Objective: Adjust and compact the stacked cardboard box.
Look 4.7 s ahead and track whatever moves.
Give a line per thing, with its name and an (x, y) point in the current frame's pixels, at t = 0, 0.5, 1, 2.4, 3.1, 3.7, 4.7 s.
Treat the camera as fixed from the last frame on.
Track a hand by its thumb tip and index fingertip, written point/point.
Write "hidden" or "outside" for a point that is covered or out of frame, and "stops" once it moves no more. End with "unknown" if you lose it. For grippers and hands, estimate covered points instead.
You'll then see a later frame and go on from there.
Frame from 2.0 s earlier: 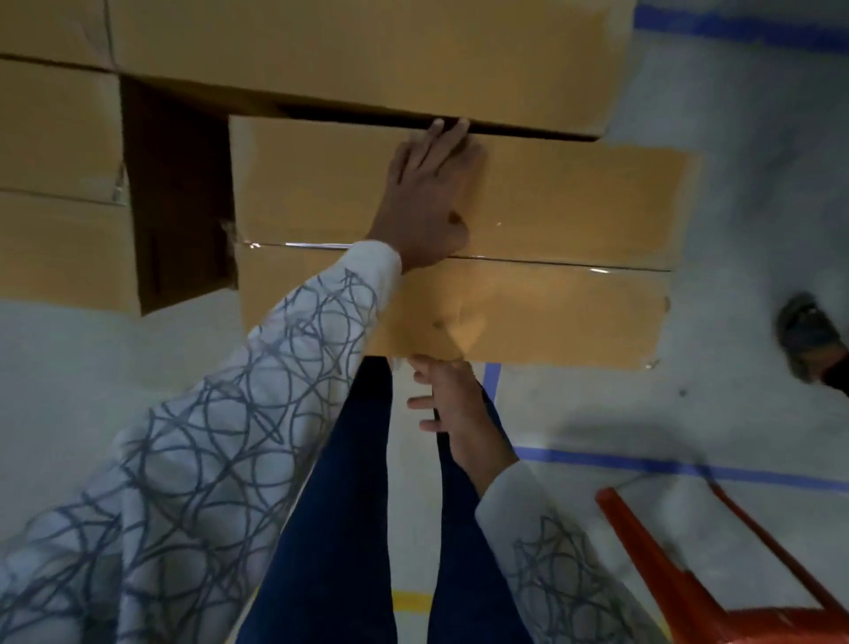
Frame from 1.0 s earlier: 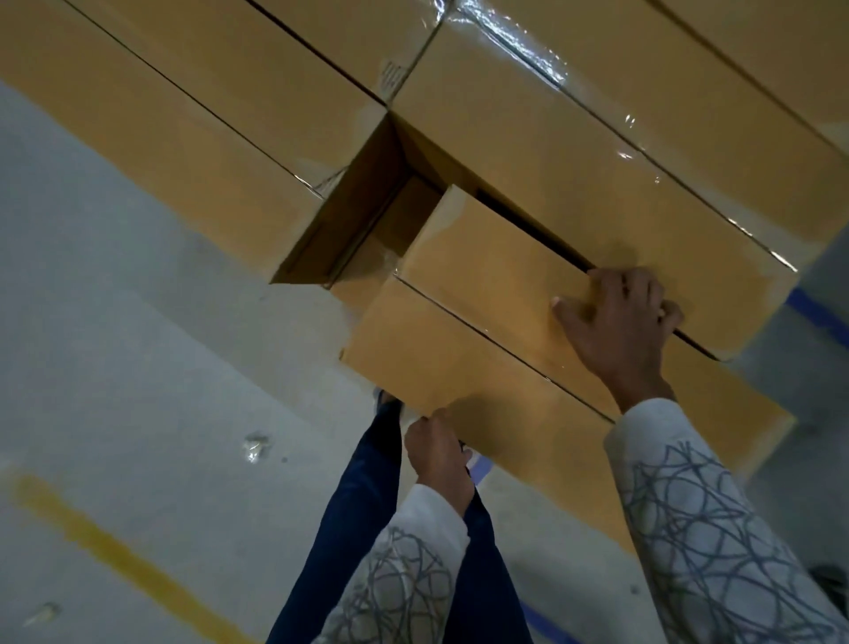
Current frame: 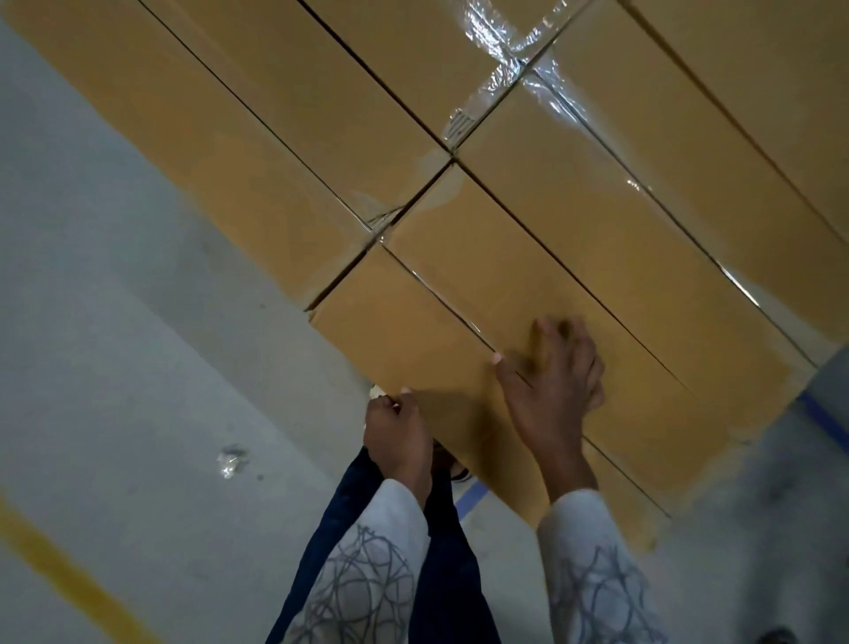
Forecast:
taped brown cardboard box: (524, 374) (522, 370) (513, 356) (512, 360) stops
left hand: (399, 387)/(410, 399) (356, 312)/(326, 320) (354, 304)/(319, 309) (338, 311)/(304, 310) (425, 352)/(421, 338) (677, 495)/(683, 456) (717, 449)/(747, 409)
right hand: (496, 358)/(538, 320) (420, 314)/(460, 258) (384, 296)/(439, 230) (377, 296)/(438, 227) (498, 408)/(555, 384) (777, 482)/(780, 482) (805, 499)/(766, 451)

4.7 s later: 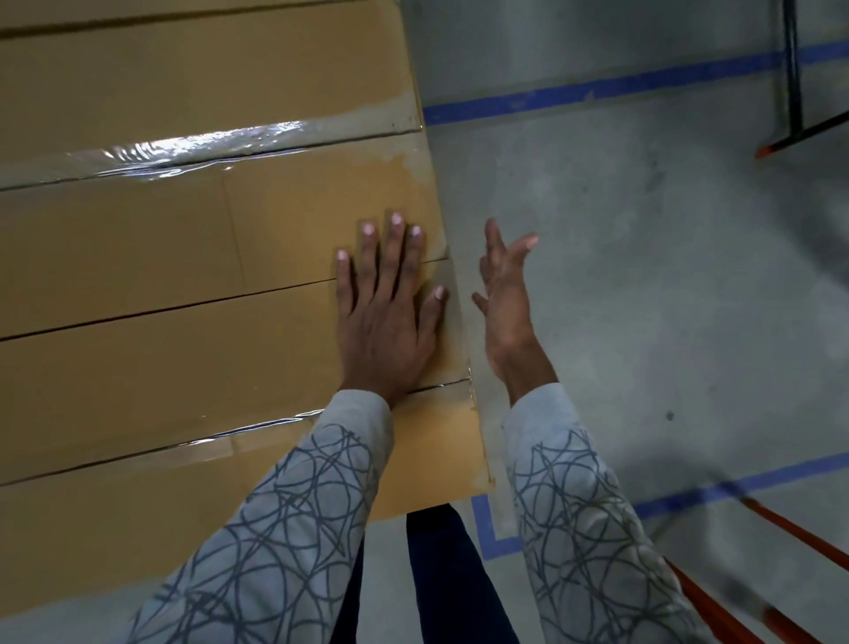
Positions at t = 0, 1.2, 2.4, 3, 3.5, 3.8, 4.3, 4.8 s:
left hand: (430, 287)/(407, 230) (477, 615)/(439, 504) outside unknown
right hand: (528, 242)/(490, 225) outside unknown

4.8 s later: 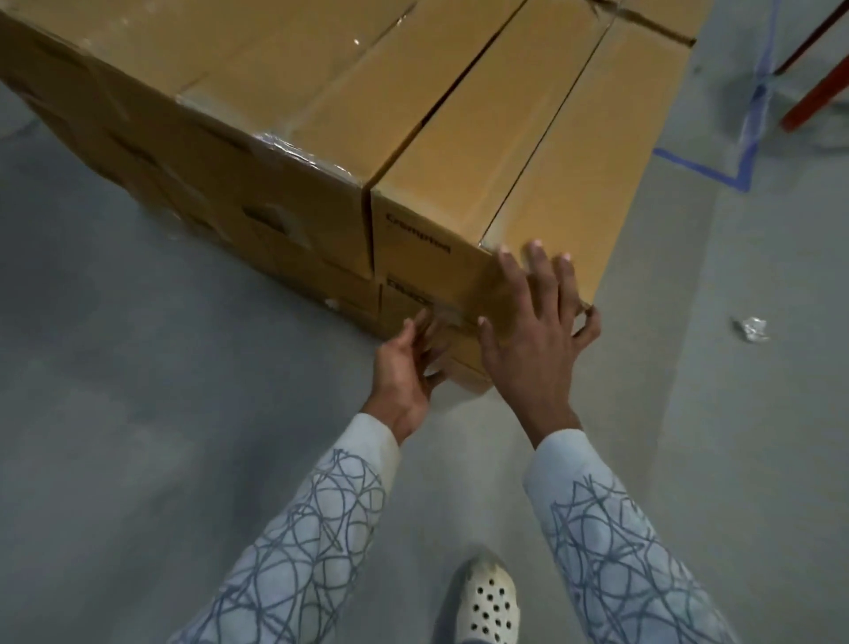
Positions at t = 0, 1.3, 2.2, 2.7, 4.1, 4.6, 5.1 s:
left hand: (408, 322)/(433, 311) (436, 319)/(433, 314) (433, 312)/(433, 308) (437, 311)/(428, 305) (432, 309)/(418, 310) (364, 281)/(346, 266) (372, 279)/(358, 269)
right hand: (487, 323)/(510, 253) (497, 347)/(536, 323) (506, 352)/(533, 325) (509, 351)/(533, 325) (467, 398)/(488, 382) (395, 364)/(401, 345) (408, 342)/(416, 335)

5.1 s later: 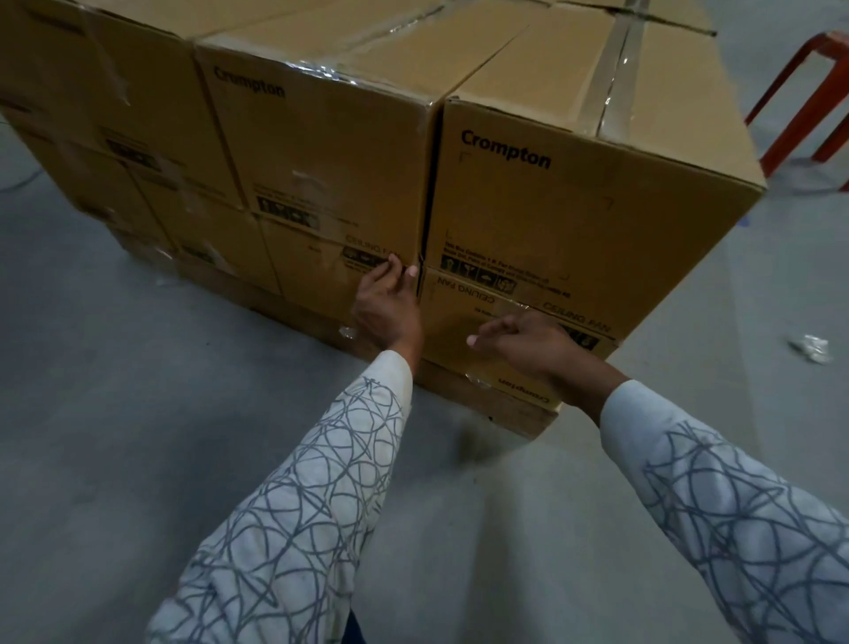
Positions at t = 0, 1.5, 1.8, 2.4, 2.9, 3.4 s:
left hand: (409, 271)/(390, 262) (299, 218)/(260, 223) (302, 235)/(238, 209) (302, 239)/(245, 206) (302, 239)/(254, 207) (316, 243)/(261, 208)
right hand: (468, 336)/(473, 332) (311, 273)/(283, 200) (310, 273)/(279, 209) (304, 269)/(278, 209) (295, 266)/(272, 206) (296, 288)/(272, 213)

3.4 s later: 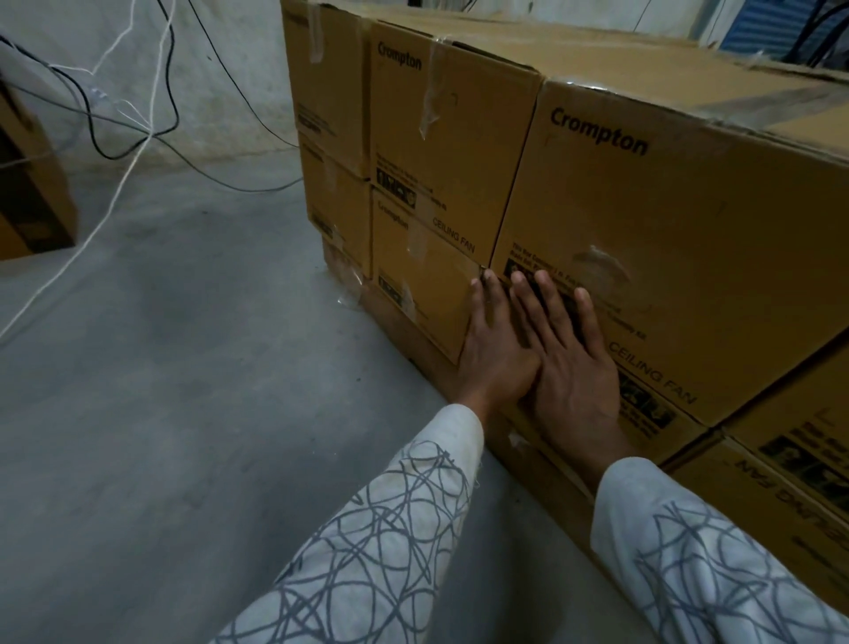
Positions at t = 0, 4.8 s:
left hand: (542, 332)/(493, 271) (404, 195)/(382, 196)
right hand: (498, 376)/(521, 285) (405, 273)/(420, 212)

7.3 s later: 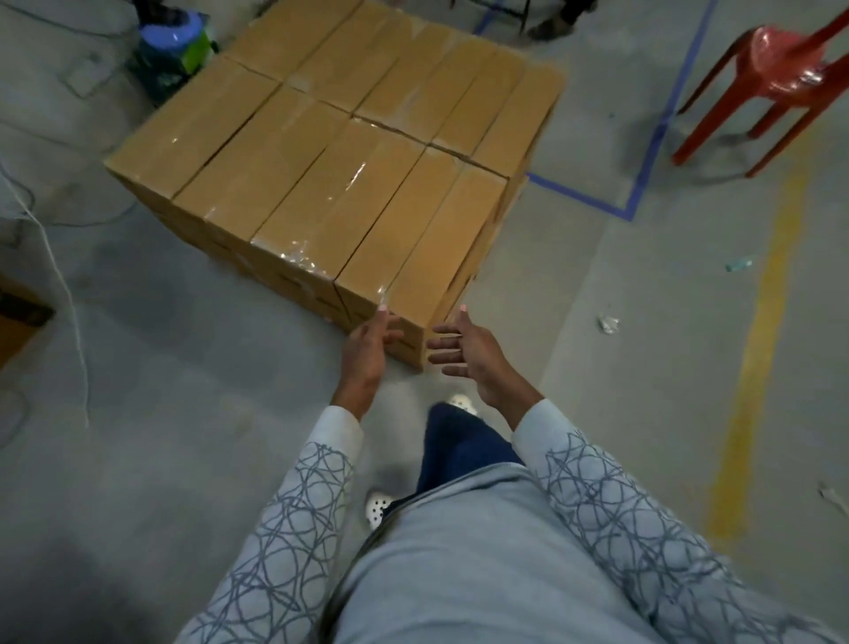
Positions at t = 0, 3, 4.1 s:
left hand: (383, 308)/(402, 320) (506, 178)/(496, 169) (523, 45)/(506, 42)
right hand: (463, 308)/(431, 335) (521, 186)/(503, 204) (533, 27)/(524, 48)

